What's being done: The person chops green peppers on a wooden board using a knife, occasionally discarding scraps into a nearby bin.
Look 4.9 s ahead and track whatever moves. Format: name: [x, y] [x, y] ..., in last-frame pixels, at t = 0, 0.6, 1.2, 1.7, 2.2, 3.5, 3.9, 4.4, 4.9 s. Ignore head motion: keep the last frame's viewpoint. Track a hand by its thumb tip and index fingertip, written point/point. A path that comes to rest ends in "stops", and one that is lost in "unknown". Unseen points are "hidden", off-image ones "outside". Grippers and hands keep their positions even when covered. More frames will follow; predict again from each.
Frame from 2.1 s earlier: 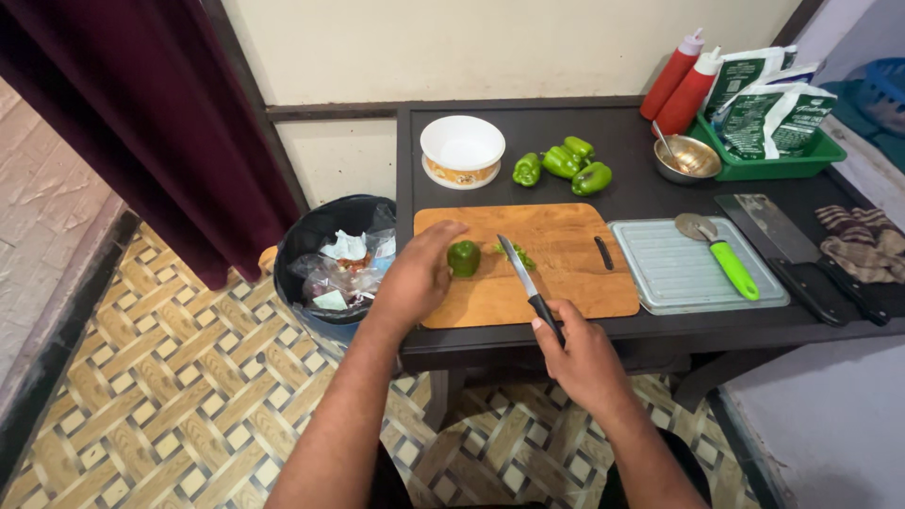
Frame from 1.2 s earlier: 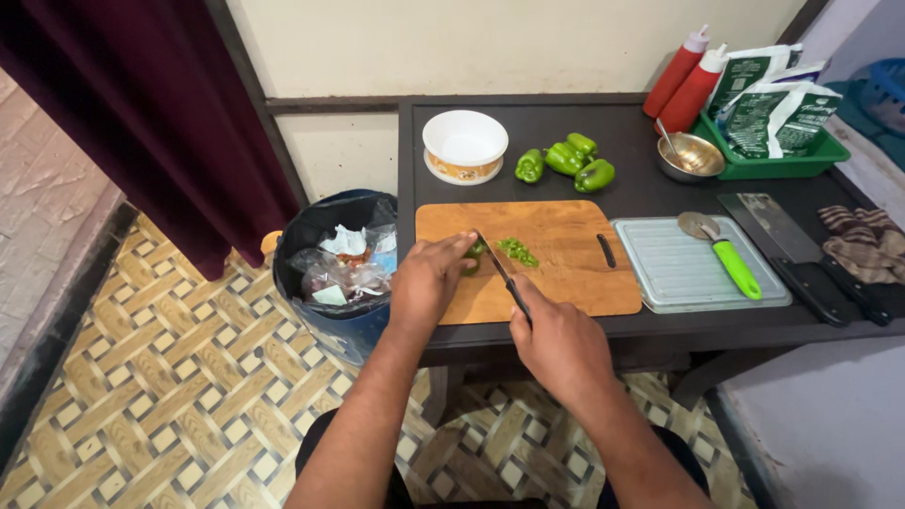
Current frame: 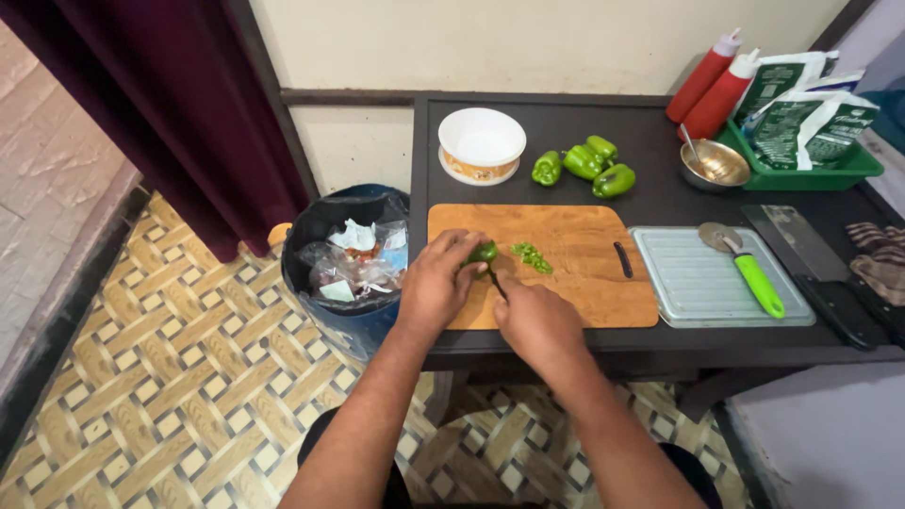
small black-handled knife: [493, 279] [580, 258] [584, 234] [579, 276] [566, 296] [491, 268] [495, 269] [497, 279] [572, 308]
green pepper: [482, 253] [478, 260] [475, 253] [456, 247] [477, 263] stops
green pepper wedge: hidden [518, 270] [555, 242] [600, 246] stops
green pepper wedge: hidden hidden hidden hidden hidden hidden hidden [491, 253] [559, 235]
left hand: [482, 265]/[483, 237] [483, 272]/[480, 237] [464, 264]/[472, 235] [446, 249]/[446, 227] [465, 264]/[468, 239] [469, 267]/[468, 251] [469, 266]/[467, 251] [467, 267]/[463, 252] [464, 263]/[459, 249]
right hand: [503, 304]/[505, 279] [559, 286]/[575, 274] [556, 265]/[577, 267] [588, 300]/[595, 283] [583, 317]/[589, 303] [508, 302]/[500, 270] [512, 300]/[501, 270] [504, 300]/[497, 274] [564, 334]/[573, 303]

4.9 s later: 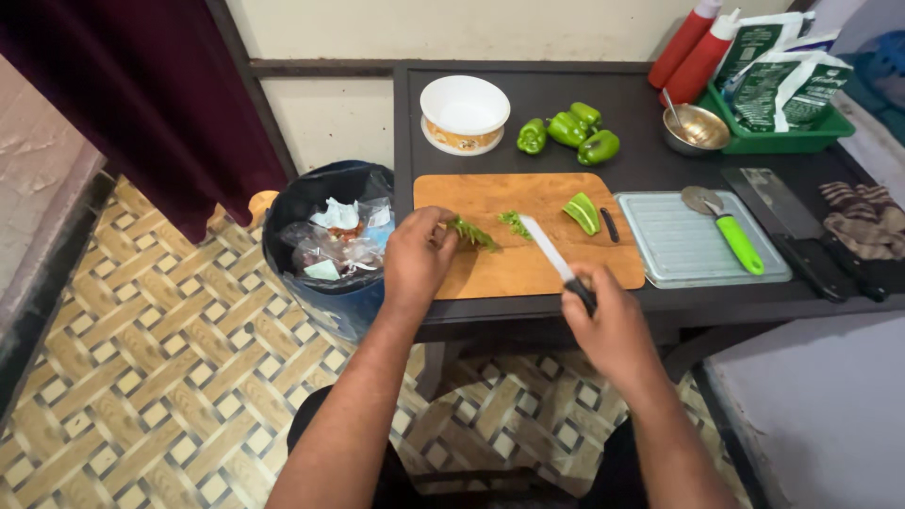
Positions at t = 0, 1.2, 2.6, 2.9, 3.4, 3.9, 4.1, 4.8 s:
small black-handled knife: [563, 270] [548, 237] [499, 238] [556, 218] [620, 219] [623, 223] [606, 224] [567, 223]
green pepper: [461, 229] [455, 238] [459, 242] [459, 240] [525, 182] [563, 191] stops
small pale pepper core piece: hidden hidden [466, 197] [466, 197] [467, 194] [469, 192] [469, 191] [476, 237]
left hand: [454, 230]/[449, 216] [453, 243]/[444, 231] [464, 265]/[442, 244] [461, 262]/[444, 244] [516, 188]/[508, 188] [523, 165]/[514, 164] [467, 185]/[470, 170] [472, 231]/[473, 221]
right hand: [555, 296]/[563, 266] [553, 249]/[547, 219] [516, 262]/[509, 238] [558, 249]/[555, 225] [620, 236]/[610, 218] [625, 240]/[610, 221] [614, 241]/[597, 220] [571, 246]/[563, 227]

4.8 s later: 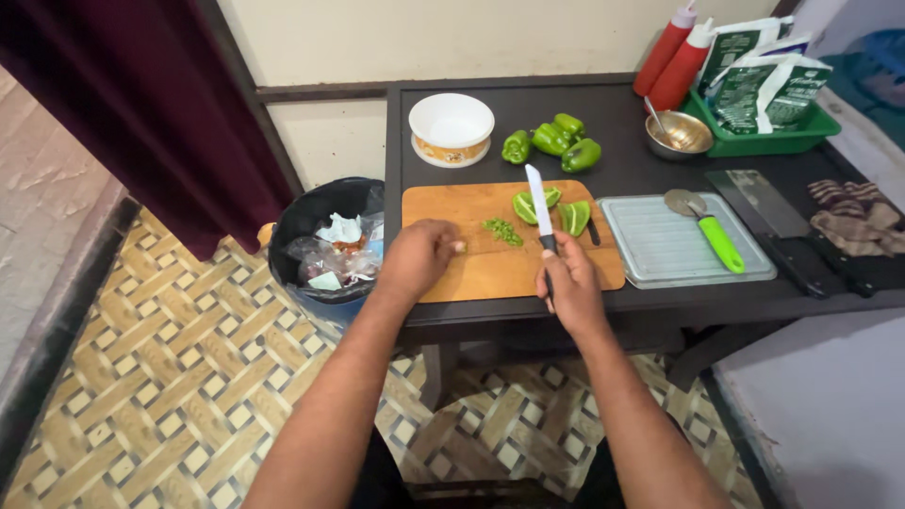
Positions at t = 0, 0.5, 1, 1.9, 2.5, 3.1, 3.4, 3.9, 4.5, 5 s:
small black-handled knife: [546, 230] [540, 233] [504, 271] [502, 277] [490, 285] [478, 267] [494, 283] [477, 268] [508, 277] [511, 275]
left hand: [455, 241]/[455, 232] [454, 250]/[475, 246] [469, 249]/[467, 243] [463, 252]/[467, 248] [460, 254]/[464, 250] [460, 255]/[462, 250] [460, 258]/[461, 253] [456, 257]/[459, 253] [453, 252]/[452, 243] [477, 265]/[470, 254]
right hand: [549, 252]/[542, 235] [543, 258]/[536, 240] [510, 293]/[513, 263] [512, 319]/[513, 283] [499, 329]/[505, 293] [484, 301]/[488, 271] [504, 324]/[505, 289] [483, 302]/[486, 269] [517, 306]/[520, 274] [520, 303]/[524, 273]

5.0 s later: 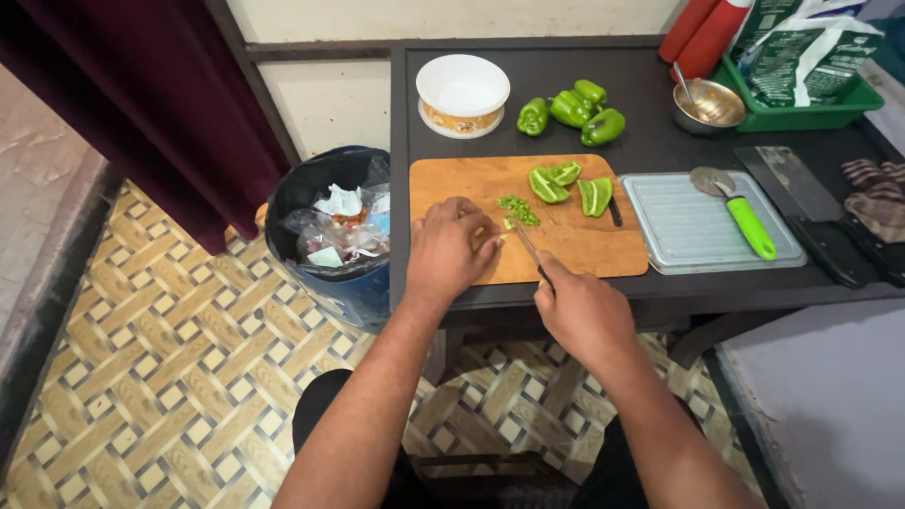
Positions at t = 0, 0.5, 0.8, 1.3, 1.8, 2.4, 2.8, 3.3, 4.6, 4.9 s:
small black-handled knife: [533, 254] [536, 268] [554, 257] [553, 250] [561, 254] [511, 254] [531, 271] [532, 278] [520, 256] [530, 261]
left hand: [498, 243]/[489, 231] [506, 229]/[491, 223] [470, 207]/[459, 194] [481, 227]/[477, 217] [488, 234]/[480, 216] [480, 230]/[480, 225] [481, 233]/[483, 228] [492, 239]/[496, 231] [498, 235]/[492, 230] [500, 235]/[492, 230]
right hand: [543, 285]/[547, 252] [555, 308]/[550, 268] [561, 293]/[568, 264] [564, 270]/[566, 242] [575, 275]/[574, 249] [523, 281]/[521, 252] [545, 302]/[542, 272] [546, 314]/[543, 276] [530, 287]/[533, 257] [541, 292]/[546, 264]

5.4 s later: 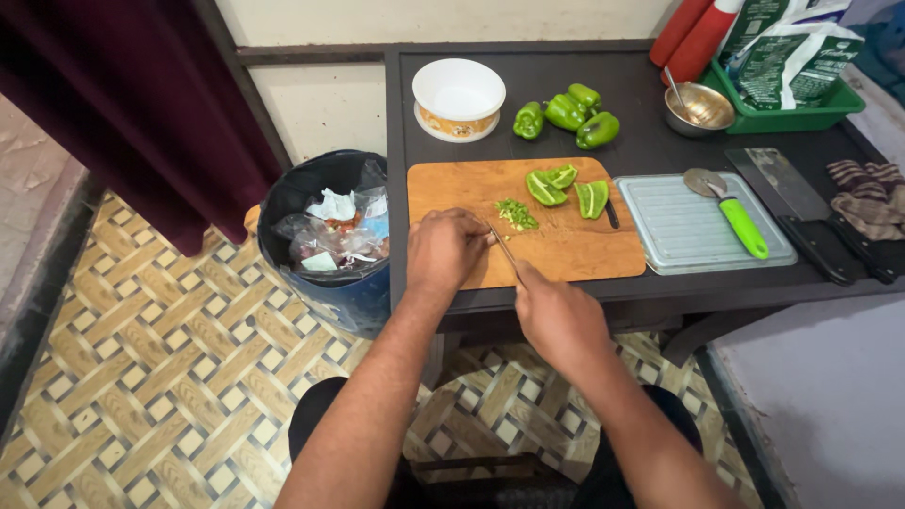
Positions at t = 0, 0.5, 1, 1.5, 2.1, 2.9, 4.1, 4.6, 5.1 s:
small black-handled knife: [509, 256] [528, 256] [563, 265] [533, 266] [514, 256] [534, 269] [524, 264] [517, 256] [529, 268]
right hand: [520, 290]/[522, 264] [541, 281]/[541, 255] [587, 280]/[578, 261] [544, 289]/[547, 267] [522, 281]/[524, 262] [541, 292]/[545, 269] [532, 288]/[533, 270] [524, 281]/[528, 263] [537, 293]/[540, 274]

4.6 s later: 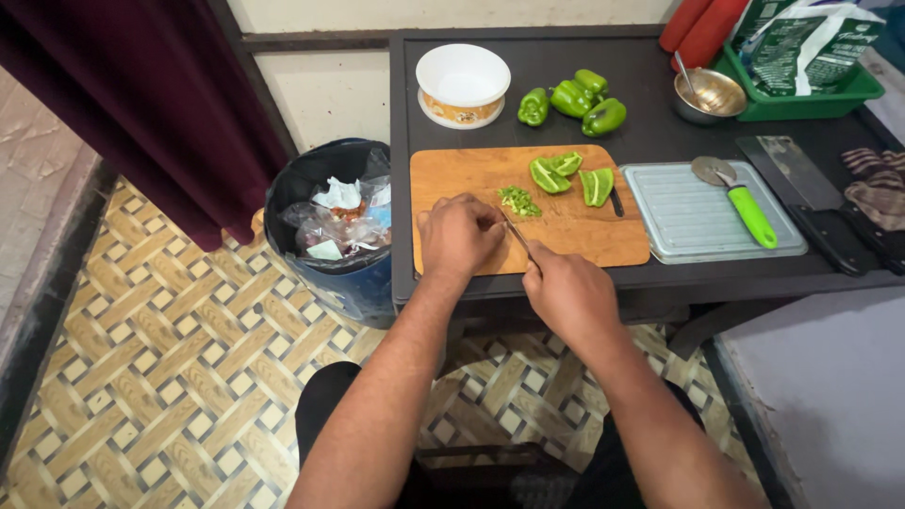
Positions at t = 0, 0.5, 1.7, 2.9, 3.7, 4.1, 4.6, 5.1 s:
small black-handled knife: [523, 245] [535, 257] [546, 249] [651, 179] [647, 181] [647, 185] [635, 183] [564, 207]
green pepper: [567, 164] [567, 164] [567, 164] [567, 164] [582, 154] [587, 151] [469, 211] [472, 221]
left hand: [501, 228]/[497, 224] [502, 229]/[497, 223] [481, 199]/[483, 193] [496, 217]/[502, 197] [584, 164]/[567, 158] [570, 157]/[583, 151] [457, 210]/[478, 200] [459, 224]/[463, 202]
right hand: [531, 269]/[534, 251] [543, 282]/[547, 263] [565, 261]/[565, 247] [648, 201]/[649, 189] [644, 202]/[646, 188] [644, 203]/[647, 189] [632, 203]/[636, 187] [574, 231]/[576, 208]

